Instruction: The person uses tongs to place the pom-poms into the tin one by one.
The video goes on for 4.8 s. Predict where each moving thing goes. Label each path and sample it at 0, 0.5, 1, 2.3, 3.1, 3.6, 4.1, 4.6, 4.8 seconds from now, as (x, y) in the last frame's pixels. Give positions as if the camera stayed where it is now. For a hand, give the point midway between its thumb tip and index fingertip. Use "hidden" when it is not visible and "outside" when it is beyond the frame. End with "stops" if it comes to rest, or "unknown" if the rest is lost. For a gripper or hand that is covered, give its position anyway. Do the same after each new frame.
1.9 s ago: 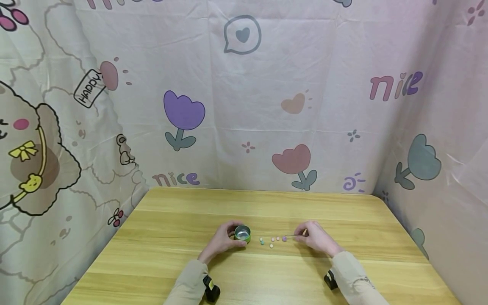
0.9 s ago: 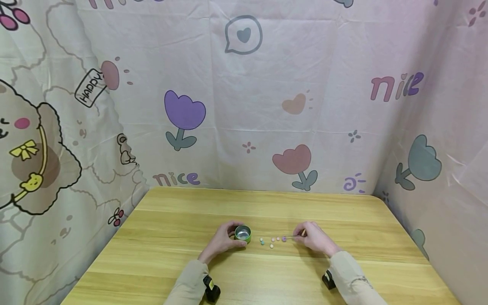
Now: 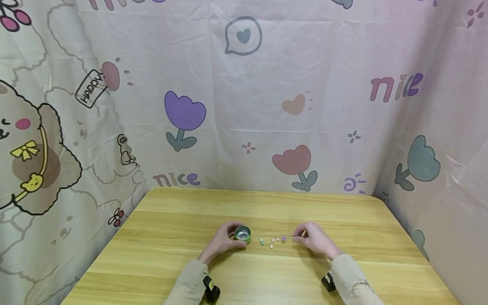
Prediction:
small wooden tongs: (294, 236) (291, 236) (288, 235) (270, 231) (260, 229) stops
purple pom-pom: (283, 239) (280, 238) (277, 237) (259, 232) (249, 231) (246, 232) stops
right hand: (290, 242) (288, 241) (283, 240) (265, 235) (255, 233) stops

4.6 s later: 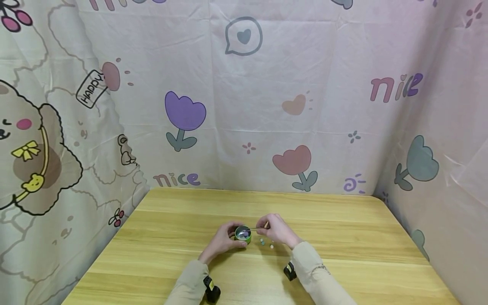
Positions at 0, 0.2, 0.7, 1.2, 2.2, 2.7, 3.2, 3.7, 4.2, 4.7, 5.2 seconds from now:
small wooden tongs: (258, 228) (259, 229) (263, 230) (270, 233) (288, 235) stops
right hand: (252, 233) (253, 233) (258, 234) (266, 237) (283, 239) stops

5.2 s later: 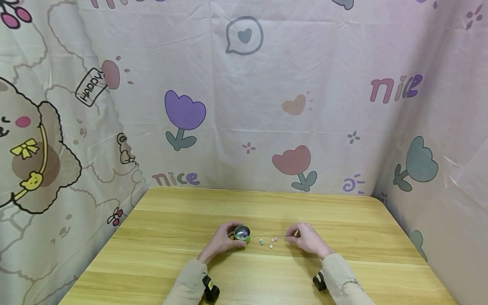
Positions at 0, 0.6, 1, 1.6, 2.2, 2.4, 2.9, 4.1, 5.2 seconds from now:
small wooden tongs: (287, 236) (285, 234) (281, 234) (275, 232) (267, 230) (266, 230) (261, 229) (258, 229) (266, 231)
pale pink pom-pom: (276, 239) (273, 236) (269, 235) (264, 233) (256, 232) (254, 232) (250, 231) (247, 233) hidden
right hand: (283, 241) (281, 239) (277, 237) (270, 235) (263, 235) (261, 234) (256, 233) (253, 234) (261, 236)

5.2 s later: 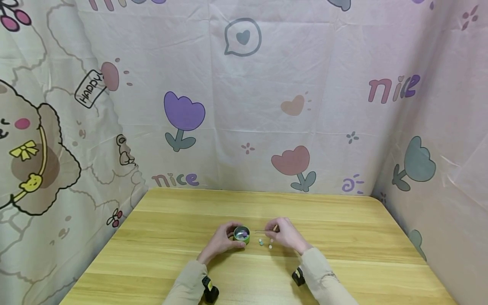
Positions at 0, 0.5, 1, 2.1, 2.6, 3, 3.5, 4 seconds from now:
small wooden tongs: (265, 231) (272, 233) (279, 235) stops
right hand: (260, 237) (267, 237) (274, 239) stops

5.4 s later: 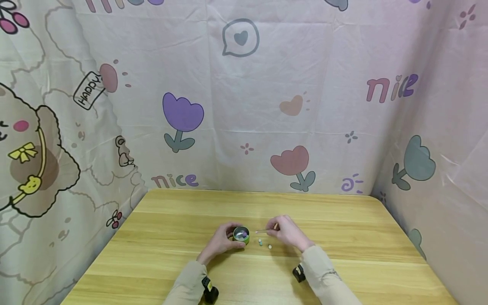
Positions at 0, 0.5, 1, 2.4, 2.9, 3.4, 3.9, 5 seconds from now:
small wooden tongs: (267, 230) (261, 230) (257, 230) (259, 232) (265, 234) (272, 235) (278, 239) (280, 243)
pale pink pom-pom: (256, 233) (251, 232) (246, 233) hidden hidden hidden hidden hidden
right hand: (262, 235) (257, 234) (252, 235) (254, 236) (259, 238) (267, 240) (274, 244) (277, 249)

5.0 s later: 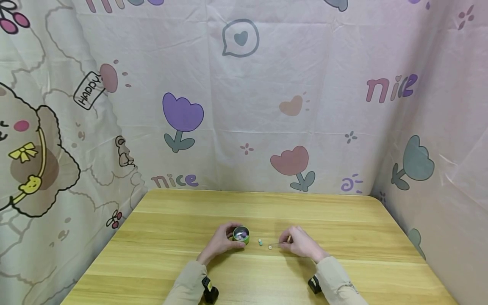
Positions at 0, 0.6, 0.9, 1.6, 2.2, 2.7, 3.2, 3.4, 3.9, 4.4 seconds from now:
small wooden tongs: (280, 243) (280, 244) (280, 243) (277, 240) (271, 237) (263, 233) stops
cream white pom-pom: (270, 247) (270, 246) (269, 246) (267, 244) (261, 240) (252, 236) (247, 234) (246, 234) hidden hidden
right hand: (277, 249) (276, 249) (276, 248) (273, 245) (266, 242) (257, 237) stops

